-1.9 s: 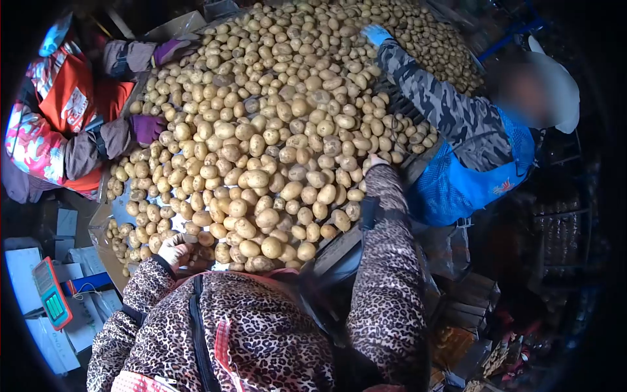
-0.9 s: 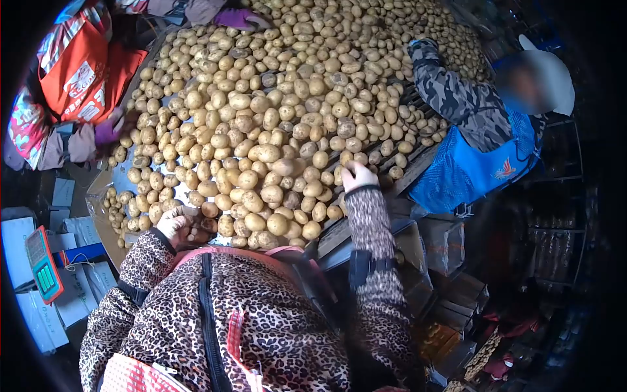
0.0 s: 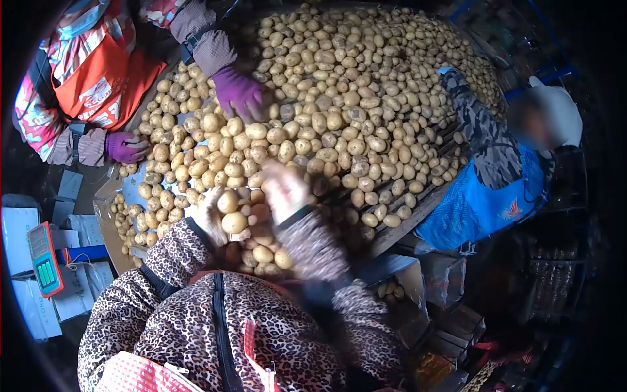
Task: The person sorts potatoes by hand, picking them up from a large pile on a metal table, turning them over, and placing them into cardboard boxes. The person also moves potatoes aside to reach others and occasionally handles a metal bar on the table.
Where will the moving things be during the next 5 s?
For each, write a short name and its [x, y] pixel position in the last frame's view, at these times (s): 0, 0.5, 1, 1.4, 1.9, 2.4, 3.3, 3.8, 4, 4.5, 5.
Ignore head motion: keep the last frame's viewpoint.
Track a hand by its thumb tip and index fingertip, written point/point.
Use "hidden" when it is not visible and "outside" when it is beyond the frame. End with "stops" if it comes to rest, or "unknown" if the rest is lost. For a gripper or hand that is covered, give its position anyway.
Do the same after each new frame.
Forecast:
handful of yellow potatoes: [231, 213] [211, 227] [208, 213] [185, 217] [130, 250] [116, 244] hidden hidden hidden hidden hidden
dirt-covered brown potato: hidden hidden hidden hidden hidden hidden hidden [270, 226] [255, 258] [244, 277] [246, 282]
left hand: [217, 183]/[245, 192] [209, 192]/[234, 203] [201, 196]/[222, 184] [171, 191]/[193, 194] [110, 239]/[126, 227] [101, 245]/[111, 239] [203, 221]/[210, 215] [261, 242]/[270, 207] [243, 267]/[256, 238] [239, 265]/[244, 260] [241, 270]/[243, 265]
right hand: [272, 177]/[271, 163] [315, 157]/[317, 147] [336, 150]/[340, 144] [293, 142]/[292, 134] [146, 241]/[137, 205] [316, 181]/[319, 169] [311, 155]/[321, 143] [272, 230]/[279, 208] [241, 276]/[260, 226] [230, 290]/[255, 253] [235, 294]/[253, 259]

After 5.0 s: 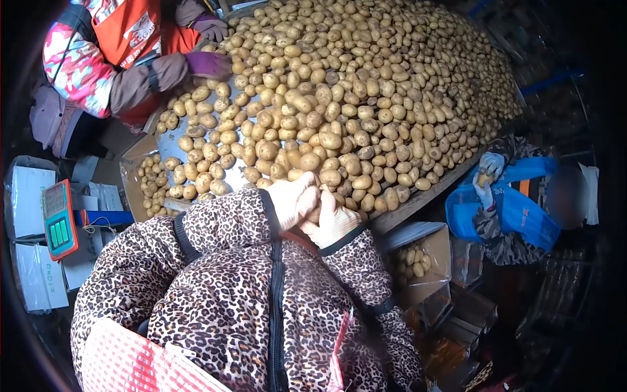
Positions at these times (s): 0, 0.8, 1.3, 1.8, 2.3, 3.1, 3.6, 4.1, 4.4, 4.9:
dirt-covered brown potato: [312, 209] [293, 190] [288, 155] hidden hidden hidden hidden hidden hidden hidden
potato with a muddy patch: hidden hidden hidden hidden hidden [422, 159] [312, 158] [295, 161] [287, 159] [280, 167]
left hand: [309, 197]/[308, 194] [282, 191]/[287, 183] [274, 154]/[278, 154] [298, 157]/[307, 143] [293, 139]/[303, 148] [298, 161]/[302, 154] [307, 168]/[313, 149] [299, 168]/[293, 153] [283, 134]/[291, 150] [277, 147]/[285, 163]
right hand: [299, 223]/[322, 184] [290, 206]/[299, 167] [287, 169]/[299, 133] [361, 152]/[376, 149] [309, 151]/[314, 144] [413, 159]/[425, 157] [341, 156]/[341, 143] [305, 147]/[305, 151] [293, 143]/[292, 142] [276, 171]/[284, 157]

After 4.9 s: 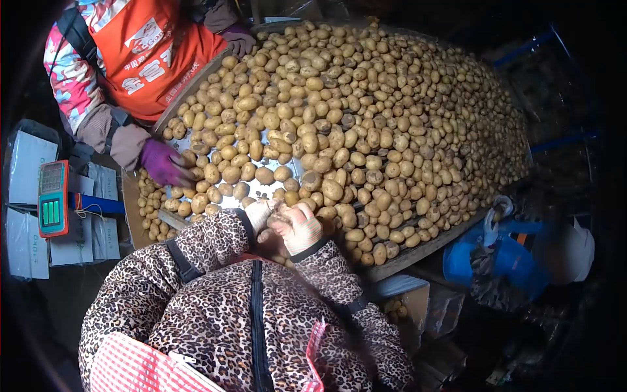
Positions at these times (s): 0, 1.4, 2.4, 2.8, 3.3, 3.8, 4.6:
potato with a muddy patch: [277, 216] [299, 209] hidden hidden hidden hidden hidden
left hand: [278, 193]/[283, 209] [296, 205]/[308, 209] [247, 240]/[255, 217] [234, 245]/[244, 227] [271, 220]/[288, 201] [256, 222]/[268, 206] [289, 219]/[290, 226]
right hand: [273, 223]/[282, 210] [302, 212]/[303, 199] [310, 146]/[320, 123] [342, 226]/[355, 209] [306, 262]/[307, 247] [356, 241]/[371, 223] [291, 266]/[299, 232]

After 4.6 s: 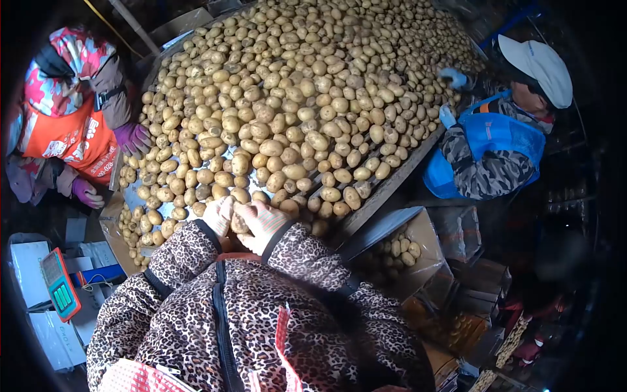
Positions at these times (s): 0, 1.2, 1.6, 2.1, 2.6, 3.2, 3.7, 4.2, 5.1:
oblong potato with dark patches: hidden [285, 146] [232, 193] [236, 195] [239, 175] [247, 172] hidden hidden hidden
left hand: [231, 196]/[239, 203] [237, 173]/[242, 175] [234, 192]/[221, 180] [224, 175]/[232, 182] [220, 164]/[232, 176] [231, 174]/[228, 176] [224, 150]/[229, 166] [223, 183]/[229, 197] [258, 165]/[246, 162]
right hand: [247, 236]/[239, 202] [285, 154]/[291, 132] [241, 216]/[233, 180] [234, 213]/[227, 179] [238, 174]/[236, 163] [257, 152]/[249, 167] [273, 115]/[284, 104] [300, 90]/[307, 94] [259, 180]/[259, 156]

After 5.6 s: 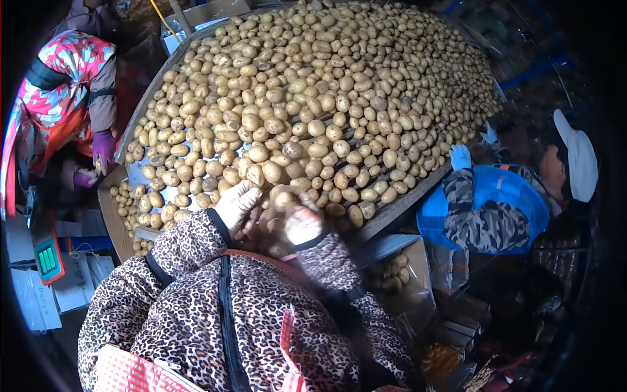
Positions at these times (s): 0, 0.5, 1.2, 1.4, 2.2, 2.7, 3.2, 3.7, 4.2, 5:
blemished yellow potato: hidden hidden hidden hidden hidden hidden [303, 188] [255, 243] [243, 228] [282, 213]
left hand: [257, 189]/[258, 201] [283, 230]/[299, 210] [225, 160]/[235, 136] [222, 193]/[227, 173] [263, 217]/[282, 199] [213, 213]/[218, 194] [218, 236]/[222, 225] [252, 251]/[241, 238] [233, 242]/[236, 222] [255, 199]/[251, 194]
right hand: [293, 205]/[287, 190] [375, 199]/[351, 190] [333, 198]/[336, 191] [308, 189]/[316, 169] [287, 208]/[294, 184] [320, 209]/[326, 196] [305, 212]/[305, 190] [248, 257]/[252, 231] [240, 228]/[244, 219] [276, 213]/[288, 205]

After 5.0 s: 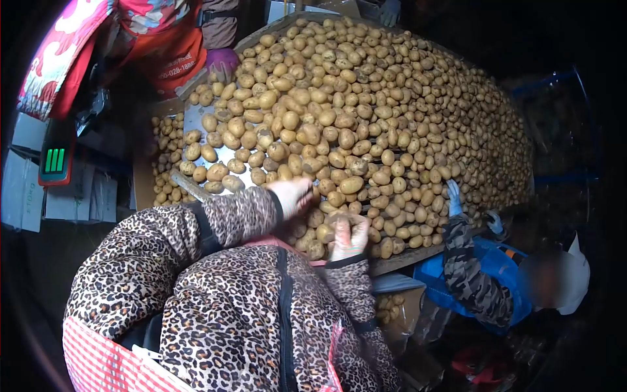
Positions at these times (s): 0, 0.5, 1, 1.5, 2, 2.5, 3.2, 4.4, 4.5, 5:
blemished yellow potato: [340, 222] [336, 223] [315, 231] hidden hidden hidden hidden hidden hidden hidden
smooth yellow potato: hidden hidden hidden [284, 128] [312, 188] [331, 220] hidden hidden hidden hidden
small tan potato: hidden hidden hidden hidden hidden hidden hidden [320, 229] [316, 228] [300, 234]
left hand: [312, 198]/[309, 191] [329, 232]/[336, 215] [323, 214]/[316, 213] [276, 152]/[291, 141] [306, 203]/[313, 175] [338, 215]/[328, 208] [316, 200]/[315, 198] [311, 239]/[327, 219] [312, 239]/[328, 214] [298, 225]/[295, 221]
right hand: [337, 220]/[346, 216] [344, 212]/[325, 214] [336, 218]/[324, 216] [353, 238]/[367, 226] [333, 224]/[336, 212] [343, 216]/[343, 212] [410, 214]/[424, 200] [335, 214]/[329, 211] [339, 212]/[323, 210] [289, 235]/[304, 226]

